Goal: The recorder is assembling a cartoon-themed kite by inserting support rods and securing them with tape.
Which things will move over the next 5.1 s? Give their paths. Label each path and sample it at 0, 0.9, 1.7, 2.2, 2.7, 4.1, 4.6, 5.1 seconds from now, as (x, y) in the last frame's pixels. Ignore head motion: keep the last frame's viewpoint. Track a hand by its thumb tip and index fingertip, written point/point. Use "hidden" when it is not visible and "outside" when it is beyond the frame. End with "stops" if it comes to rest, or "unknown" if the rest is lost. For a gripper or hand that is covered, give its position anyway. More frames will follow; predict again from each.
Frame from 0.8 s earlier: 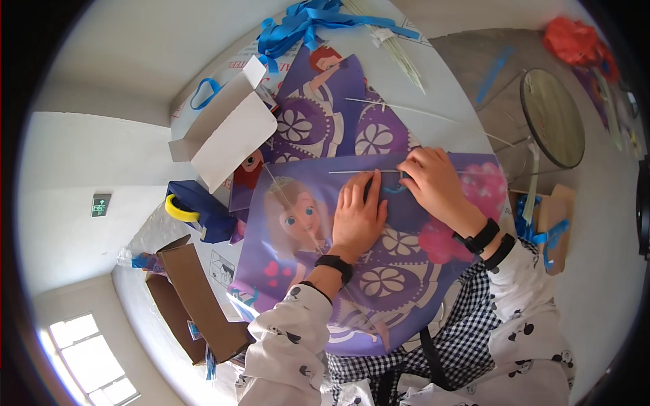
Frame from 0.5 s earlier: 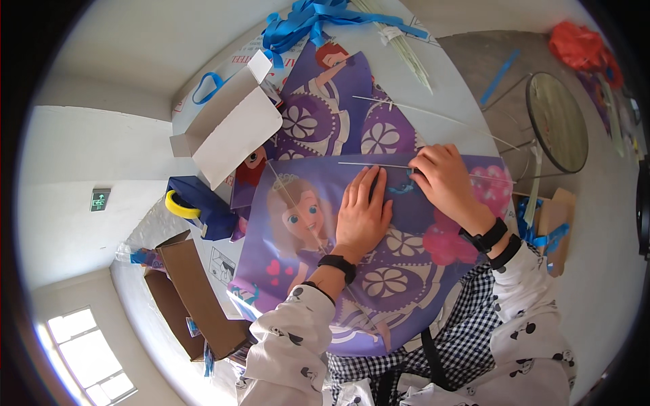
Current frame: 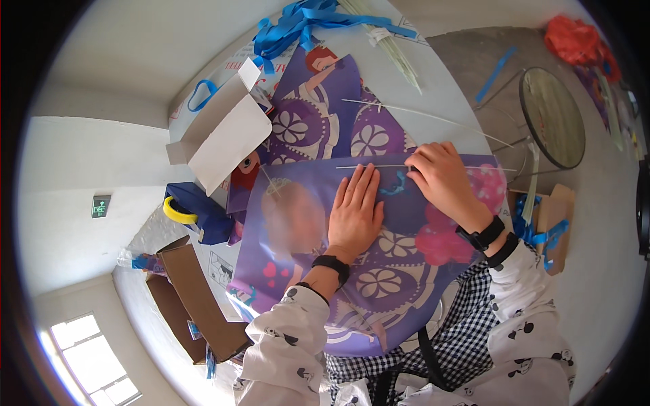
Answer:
thin white kite rod: (420, 166) (423, 163) (424, 163) (426, 162) (402, 166) (411, 166) stops
purple princess kite sheet: (357, 244) hidden hidden (364, 245) (345, 250) stops
right hand: (413, 173)/(415, 167) (430, 169)/(432, 165) (436, 168)/(438, 165) (437, 169)/(437, 165) (412, 172)/(411, 168) (420, 171)/(422, 167) unknown

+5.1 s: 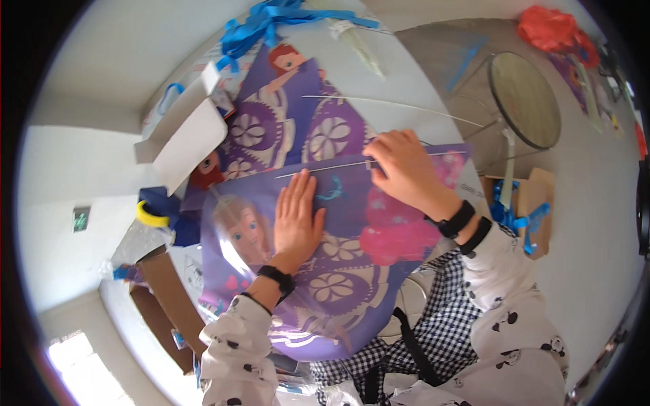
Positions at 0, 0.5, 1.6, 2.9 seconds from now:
thin white kite rod: (373, 160) (383, 153) (378, 147) (378, 147)
left hand: (317, 208)/(311, 177) (272, 322)/(271, 295) (191, 244)/(199, 229) (186, 226)/(196, 220)
right hand: (377, 165)/(374, 158) (389, 185)/(368, 170) (178, 219)/(184, 220) (358, 351)/(365, 351)

